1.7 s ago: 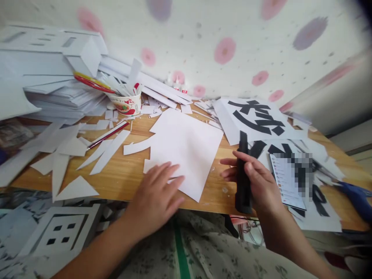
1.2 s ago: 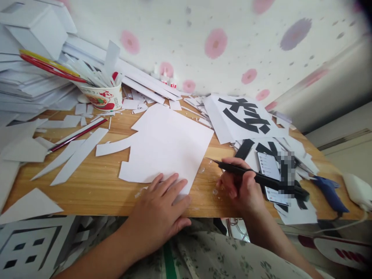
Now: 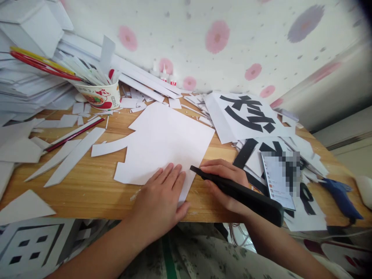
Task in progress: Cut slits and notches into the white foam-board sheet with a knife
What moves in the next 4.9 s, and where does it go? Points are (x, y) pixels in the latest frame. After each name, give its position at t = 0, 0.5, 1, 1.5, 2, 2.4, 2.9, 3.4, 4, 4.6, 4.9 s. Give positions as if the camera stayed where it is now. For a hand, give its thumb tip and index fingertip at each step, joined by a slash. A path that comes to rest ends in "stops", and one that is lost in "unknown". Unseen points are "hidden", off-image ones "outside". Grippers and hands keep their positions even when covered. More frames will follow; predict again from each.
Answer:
large white foam-board sheet: (167, 147) (167, 147) (167, 147) (167, 147) (167, 147) (167, 147) (167, 147) (167, 147) (167, 147) (158, 179) (156, 172)
black utility knife: (239, 194) (237, 205) (239, 210) (236, 216) (235, 219) (238, 224) (278, 227) (270, 204) (262, 183) (221, 179) (213, 180)
left hand: (184, 198)/(185, 173) (182, 192)/(185, 172) (181, 192)/(185, 172) (181, 192)/(185, 173) (180, 192)/(184, 173) (181, 192)/(184, 172) (182, 197)/(185, 180) (175, 222)/(184, 192) (176, 207)/(176, 205) (113, 266)/(110, 277) (147, 259)/(153, 234)
right hand: (208, 181)/(201, 171) (212, 189)/(203, 180) (213, 193)/(205, 183) (212, 197)/(204, 188) (213, 199)/(205, 190) (215, 203)/(207, 194) (235, 198)/(235, 189) unknown

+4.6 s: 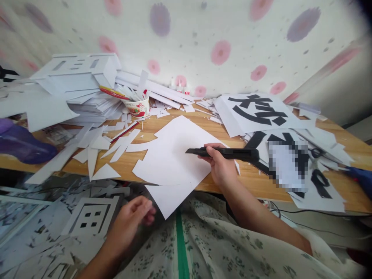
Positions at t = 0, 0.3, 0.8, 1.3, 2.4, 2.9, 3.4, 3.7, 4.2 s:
large white foam-board sheet: (179, 160) (177, 155) (176, 155) (177, 156) (177, 157) (179, 148) (186, 142) (187, 144) (191, 145)
black utility knife: (224, 153) (218, 156) (217, 158) (218, 158) (253, 187) (229, 195) (237, 185) (235, 175) (237, 171)
triangular white foam-board offcut: hidden (168, 197) (169, 199) (166, 204) (127, 126) stops
left hand: (155, 203)/(153, 213) (175, 200)/(178, 194) (177, 205)/(179, 200) (172, 209)/(175, 202) (165, 182)/(164, 188) (184, 166)/(177, 187) (198, 156)/(189, 179) (202, 160)/(193, 183) (205, 169)/(190, 193)
right hand: (208, 147)/(208, 147) (203, 149)/(203, 150) (202, 153)/(201, 153) (201, 152)/(201, 153) (230, 178)/(233, 166) (231, 206)/(231, 190) (231, 197)/(240, 177) (231, 185)/(234, 166) (232, 177)/(231, 163)

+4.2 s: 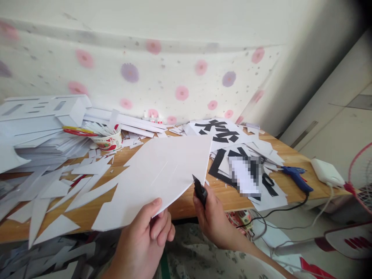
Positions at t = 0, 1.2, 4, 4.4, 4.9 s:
black utility knife: (200, 191) (199, 190) (218, 184) (206, 182) (219, 184)
left hand: (164, 198)/(153, 225) (158, 198)/(150, 234) unknown
right hand: (197, 198)/(193, 185) (195, 195)/(192, 183) (213, 173)/(210, 173) (201, 183)/(201, 164) (204, 181)/(199, 174)

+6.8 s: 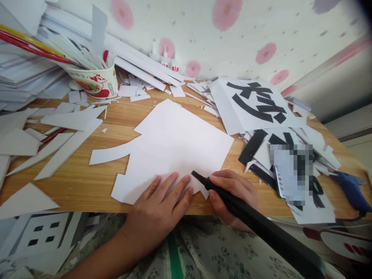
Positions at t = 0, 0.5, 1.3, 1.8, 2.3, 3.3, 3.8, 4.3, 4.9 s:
black utility knife: (254, 220) (252, 219) (247, 224) (248, 234) (255, 244) outside (301, 229) (276, 201) (248, 185)
left hand: (179, 199)/(190, 190) (179, 200)/(190, 191) (182, 198)/(190, 191) (179, 197)/(189, 190) (180, 197)/(191, 190) (173, 202)/(190, 190) (173, 201)/(175, 179) (145, 191)/(157, 180) (182, 202)/(182, 177)
right hand: (213, 191)/(210, 183) (211, 191)/(209, 182) (210, 195)/(207, 189) (213, 203)/(210, 198) (217, 208)/(213, 202) (251, 240)/(253, 239) (261, 209)/(258, 204) (229, 187)/(228, 180) (205, 178)/(201, 174)

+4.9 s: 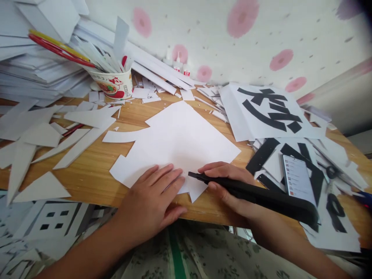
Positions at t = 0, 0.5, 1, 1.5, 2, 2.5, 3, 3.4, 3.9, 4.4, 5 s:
black utility knife: (255, 195) (255, 197) (252, 209) (257, 209) (268, 216) (275, 229) (280, 241) (301, 259) (259, 186) (254, 179) (250, 172)
left hand: (184, 205)/(186, 180) (179, 213)/(186, 179) (165, 198)/(183, 180) (164, 198)/(182, 180) (164, 199)/(182, 181) (163, 201)/(182, 181) (164, 203)/(182, 181) (166, 209)/(182, 182) (159, 211)/(166, 190) (129, 188)/(125, 162) (134, 186)/(130, 164)
right hand: (209, 183)/(205, 179) (208, 186)/(202, 182) (213, 190)/(207, 189) (218, 193)/(211, 191) (226, 199)/(218, 196) (229, 203)/(224, 202) (232, 207)/(227, 208) (252, 211)/(251, 214) (258, 179)/(246, 168) (245, 184)/(227, 170) (202, 217)/(191, 212)

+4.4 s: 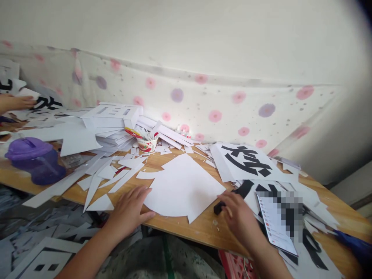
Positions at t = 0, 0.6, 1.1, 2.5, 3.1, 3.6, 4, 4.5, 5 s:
large white foam-board sheet: (184, 188) (180, 185) (183, 182) (182, 156) (157, 180) (179, 182) (189, 186) stops
black utility knife: (228, 201) (225, 196) (225, 196) hidden (225, 196) (252, 239) (255, 230) (241, 227) (227, 221)
left hand: (150, 209)/(151, 190) (155, 205)/(154, 191) (154, 181)/(152, 176) (178, 197)/(179, 178) (147, 199)/(141, 182) (176, 199)/(172, 187) (169, 213)/(164, 226) (189, 239)/(197, 218) (186, 221)/(195, 216)
right hand: (228, 210)/(215, 198) (198, 233)/(190, 228) (197, 236)/(193, 224) (206, 217)/(206, 206) (227, 196)/(222, 198) (235, 214)/(241, 209) (237, 209)/(243, 208) (220, 211)/(221, 208) (207, 207)/(206, 202)

